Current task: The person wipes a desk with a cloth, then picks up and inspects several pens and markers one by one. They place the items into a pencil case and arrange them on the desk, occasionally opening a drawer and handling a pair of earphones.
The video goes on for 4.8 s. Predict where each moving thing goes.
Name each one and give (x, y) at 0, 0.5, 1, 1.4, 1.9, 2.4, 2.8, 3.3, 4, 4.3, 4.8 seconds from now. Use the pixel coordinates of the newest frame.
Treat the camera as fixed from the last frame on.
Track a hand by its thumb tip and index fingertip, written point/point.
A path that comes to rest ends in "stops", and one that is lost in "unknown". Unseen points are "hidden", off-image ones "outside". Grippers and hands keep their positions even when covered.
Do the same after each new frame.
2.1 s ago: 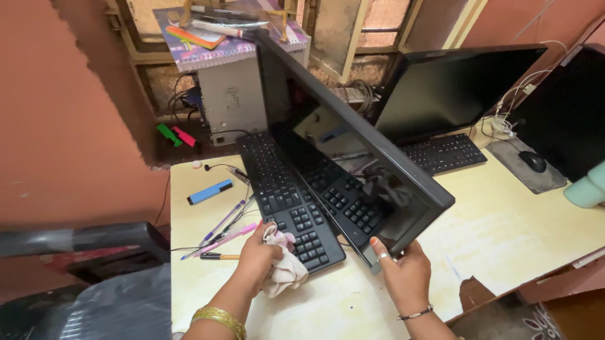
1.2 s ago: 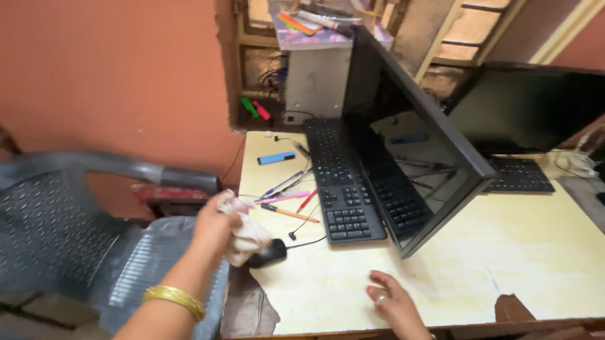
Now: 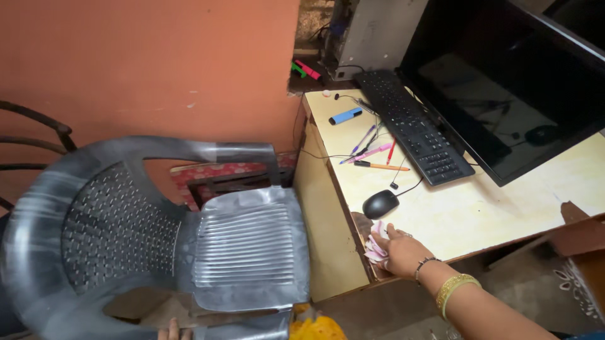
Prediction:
pink and white cloth: (377, 244) (376, 247) (376, 244) (375, 244) (378, 238) (443, 199) (469, 155) (498, 135) (485, 147) stops
grey plastic chair: (175, 246) (163, 265) (155, 296) (127, 318) (127, 304) (182, 239) (182, 239) hidden hidden hidden hidden
orange pen with black cap: (381, 166) (381, 166) (381, 166) (381, 166) (381, 166) (381, 166) (381, 166) (381, 166) (390, 161) (381, 158) (442, 156)
left hand: (199, 332)/(195, 323) outside/(189, 335) outside outside (220, 335)/(203, 315) (314, 201)/(303, 176) (345, 175)/(338, 156) (342, 137)/(343, 120) (360, 174)/(363, 173) (354, 173)/(352, 169) (419, 184)/(417, 197)
right hand: (383, 267)/(375, 232) (385, 263)/(376, 228) (384, 262)/(377, 226) (383, 259)/(375, 225) (386, 256)/(374, 224) (430, 223)/(410, 210) (446, 208)/(447, 181) (433, 197)/(434, 184) (424, 195)/(430, 186) (405, 203)/(411, 194) (428, 183)/(413, 180)

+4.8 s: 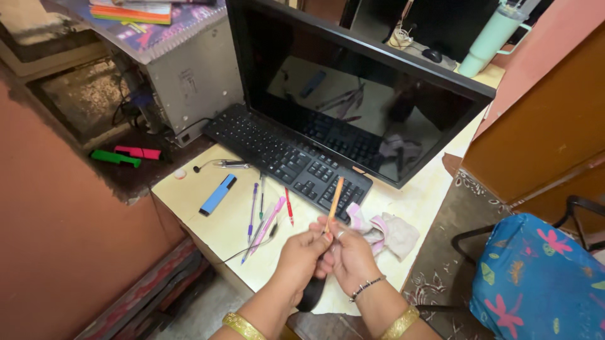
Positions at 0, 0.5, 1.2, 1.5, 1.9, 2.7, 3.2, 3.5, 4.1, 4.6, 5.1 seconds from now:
orange pen with black cap: (334, 206) (332, 227) (350, 203) (352, 207) (351, 219) (336, 221) (331, 236) (325, 233) (342, 248) (339, 252) (337, 248)
purple ballpoint pen: (252, 212) (252, 212) (252, 212) (252, 212) (252, 212) (252, 212) (252, 212) (252, 212) (252, 212) (252, 212) (238, 196)
left hand: (327, 236)/(332, 249) (327, 254)/(333, 267) (347, 260)/(354, 263) (313, 247)/(315, 244) (305, 231)/(310, 223) (314, 241)/(319, 231) (316, 250)/(316, 233) (306, 203)/(311, 201) (257, 204)/(246, 195) (231, 221)/(229, 217) (235, 221)/(230, 223)
right hand: (334, 224)/(319, 226) (337, 240)/(323, 242) (355, 227)/(341, 229) (365, 226)/(355, 222) (368, 231)/(362, 224) (359, 236)/(355, 228) (346, 252)/(342, 246) (328, 247)/(313, 251) (346, 264)/(344, 260) (347, 260)/(350, 251) (339, 254)/(338, 249)

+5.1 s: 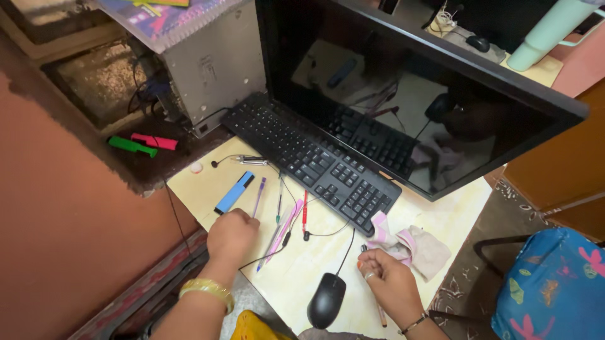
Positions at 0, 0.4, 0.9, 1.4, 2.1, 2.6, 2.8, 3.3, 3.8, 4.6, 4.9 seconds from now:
orange pen with black cap: (374, 288) (396, 313) stops
purple ballpoint pen: (258, 200) (346, 244) (351, 235) (358, 247) (416, 222) (413, 227) (399, 227) (374, 245) (373, 267) (363, 288) (370, 300)
green ballpoint pen: (280, 199) (280, 199) (280, 199) (280, 199) (280, 199) (280, 199) (280, 199) (280, 199) (280, 199) (280, 199) (279, 187)
left hand: (253, 223)/(247, 224) (334, 261)/(333, 260) (345, 231)/(346, 228) (347, 245)/(348, 241) (327, 225)/(332, 220) (334, 223)/(342, 224) (325, 219)/(332, 216) (350, 198)/(354, 194) (361, 234)/(352, 211) (252, 211)/(250, 203) (279, 209)/(266, 204)
right hand: (363, 269)/(362, 262) (348, 222)/(334, 217) (350, 244)/(345, 236) (355, 253)/(350, 247) (446, 211)/(424, 214) (440, 212)/(418, 215) (417, 219)/(402, 217) (371, 253)/(360, 252) (366, 264)/(357, 266) (355, 274)/(358, 264) (334, 256)/(334, 248)

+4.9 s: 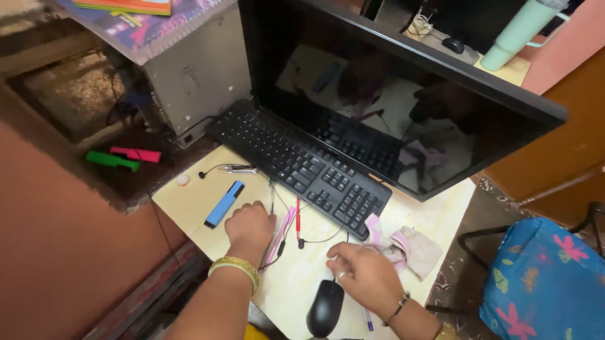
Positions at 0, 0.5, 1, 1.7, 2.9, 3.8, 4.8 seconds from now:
green ballpoint pen: (272, 197) (266, 202) (257, 207) (327, 225) (404, 274) (373, 243) (392, 290)
black wired earphones: (281, 248) (282, 252) (285, 248) (297, 247) stops
left hand: (272, 219)/(258, 215) (267, 225)/(252, 222) (245, 240)/(245, 241) (311, 242)/(303, 247) (308, 201)/(310, 196) (342, 219)/(338, 210) (347, 237)/(342, 227)
right hand: (333, 265)/(331, 257) (291, 243)/(289, 236) (330, 210)/(325, 212) (334, 213)/(328, 209) (407, 236)/(395, 236) (402, 258)/(392, 252) (394, 296)/(389, 295)

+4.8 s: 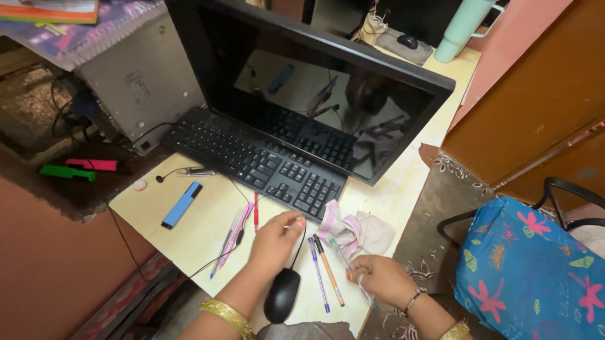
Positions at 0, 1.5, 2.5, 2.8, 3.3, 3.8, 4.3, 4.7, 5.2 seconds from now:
green ballpoint pen: (349, 268) hidden hidden (294, 237) stops
grey pen with blue tip: (225, 247) (282, 201) (311, 213) (318, 188) (312, 194) (303, 206) (307, 212) (360, 247) (341, 251)
left hand: (302, 221)/(300, 213) (284, 207)/(287, 199) (245, 165)/(247, 162) (266, 184)/(274, 183) (269, 188)/(279, 190) (272, 193)/(279, 192) (308, 187)/(310, 186) (306, 200)/(307, 193) (231, 195)/(235, 194)
right hand: (354, 275)/(351, 275) (298, 207)/(293, 202) (311, 207)/(307, 213) (346, 197)/(339, 194) (341, 199)/(332, 198) (325, 210)/(320, 208) (316, 227)/(302, 230) (356, 245)/(351, 240) (351, 258)/(349, 247)

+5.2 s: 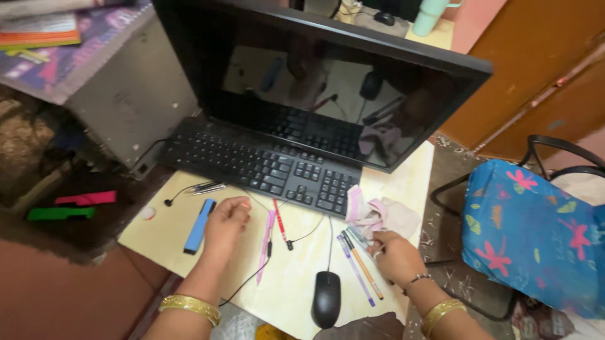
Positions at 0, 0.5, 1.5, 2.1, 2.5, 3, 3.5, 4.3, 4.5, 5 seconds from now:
grey pen with blue tip: (369, 244) hidden hidden hidden (378, 253) (378, 253) (378, 253) hidden hidden hidden
pink pen: (266, 246) (253, 218) (334, 220) (344, 216) (368, 209) (359, 202) (368, 206) (423, 266) (434, 278) (457, 306)
left hand: (246, 206)/(248, 203) (254, 237)/(251, 229) (314, 219)/(315, 213) (344, 219)/(344, 217) (307, 209)/(307, 201) (321, 214)/(324, 210) (328, 222)/(332, 219) (373, 238)/(360, 230) (379, 243)/(358, 232) (388, 251)/(365, 234)
right hand: (379, 249)/(374, 238) (329, 243)/(325, 236) (337, 212)/(326, 212) (349, 226)/(352, 230) (377, 191)/(366, 201) (393, 193)/(380, 199) (393, 200)/(382, 203) (363, 256)/(356, 266) (364, 259)/(358, 268) (369, 262)/(369, 273)

